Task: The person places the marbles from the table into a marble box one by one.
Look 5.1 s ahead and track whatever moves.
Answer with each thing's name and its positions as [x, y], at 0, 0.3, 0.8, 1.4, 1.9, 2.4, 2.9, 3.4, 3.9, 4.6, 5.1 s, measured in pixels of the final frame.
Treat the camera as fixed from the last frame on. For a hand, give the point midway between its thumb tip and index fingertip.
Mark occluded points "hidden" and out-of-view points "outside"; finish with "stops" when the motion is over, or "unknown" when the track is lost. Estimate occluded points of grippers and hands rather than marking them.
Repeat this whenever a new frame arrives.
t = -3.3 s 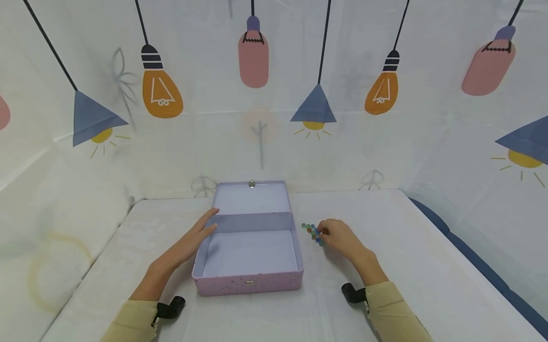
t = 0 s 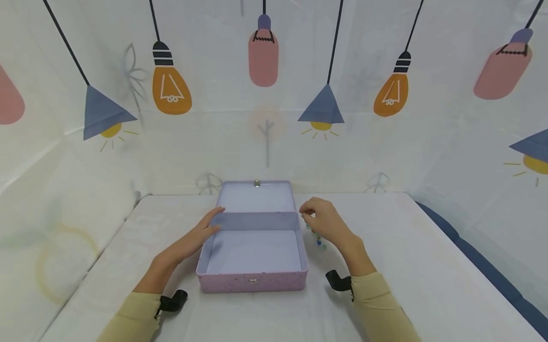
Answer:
dark blue marble: [302, 213] [293, 214] [282, 222] [272, 233] [268, 238] [268, 248] [270, 254] [273, 253] [222, 257] stops
right hand: [303, 216] [295, 219] [287, 226] [273, 241] [271, 248] [270, 258] [274, 265] [268, 260] [276, 238] [301, 218] [312, 219]

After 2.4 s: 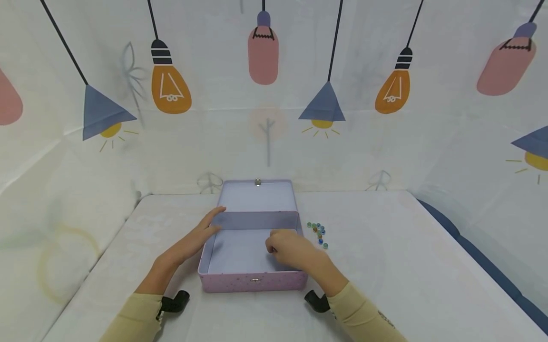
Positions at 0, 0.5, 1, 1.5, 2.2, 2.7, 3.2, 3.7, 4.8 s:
dark blue marble: [271, 250] [271, 255] [270, 252] [213, 257] stops
right hand: [272, 257] [276, 264] [269, 259] [278, 237] [303, 217] [314, 218] [321, 222] [325, 231] [325, 231]

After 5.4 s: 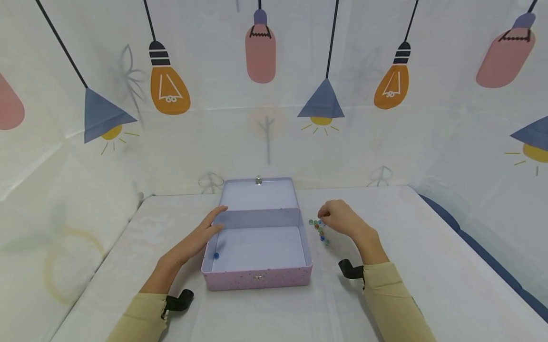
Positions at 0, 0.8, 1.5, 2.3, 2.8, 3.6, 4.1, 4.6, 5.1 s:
dark blue marble: [320, 218] [305, 211] [291, 217] [279, 229] [274, 233] [276, 242] [277, 242] [232, 251] [232, 251]
right hand: [323, 219] [307, 214] [292, 222] [274, 235] [268, 242] [274, 255] [271, 256] [267, 251] [270, 238]

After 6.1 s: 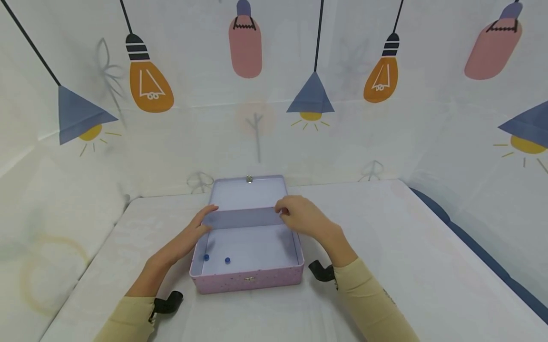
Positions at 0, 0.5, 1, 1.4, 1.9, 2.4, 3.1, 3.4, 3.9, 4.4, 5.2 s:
blue glass marble: [316, 221] [316, 221] [316, 221] [316, 221] [316, 221] [316, 219] [313, 213] [308, 210] [295, 207] [282, 212] [265, 227]
right hand: [279, 215] [292, 206] [304, 207] [311, 213] [316, 218] [317, 220] [318, 215] [311, 211] [297, 210] [283, 217] [266, 232]

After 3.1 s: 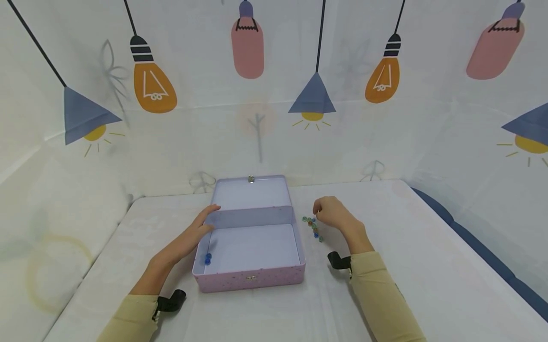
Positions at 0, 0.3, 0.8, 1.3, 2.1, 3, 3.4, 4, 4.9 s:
blue glass marble: [315, 213] [310, 209] [297, 207] [284, 211] [267, 226] [255, 242] [260, 247] [263, 249] [253, 264]
right hand: [320, 215] [313, 211] [299, 210] [285, 216] [267, 232] [258, 248] [265, 252] [265, 254] [260, 240]

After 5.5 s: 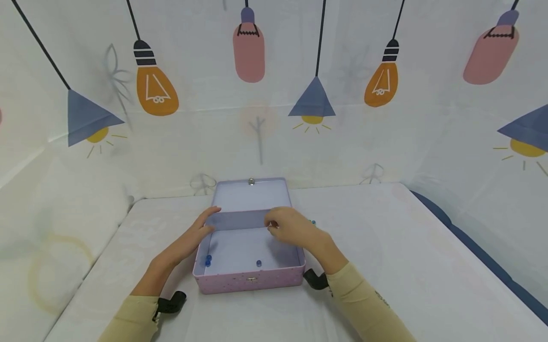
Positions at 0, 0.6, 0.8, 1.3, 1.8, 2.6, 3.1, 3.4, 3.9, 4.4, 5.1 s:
light blue glass marble: [313, 222] [313, 222] [313, 222] [313, 222] [313, 222] [313, 222] [313, 222] [313, 220] [310, 211] [301, 206] [279, 215]
right hand: [268, 230] [290, 209] [295, 207] [305, 210] [310, 216] [313, 224] [313, 226] [313, 223] [311, 213] [302, 209] [280, 221]

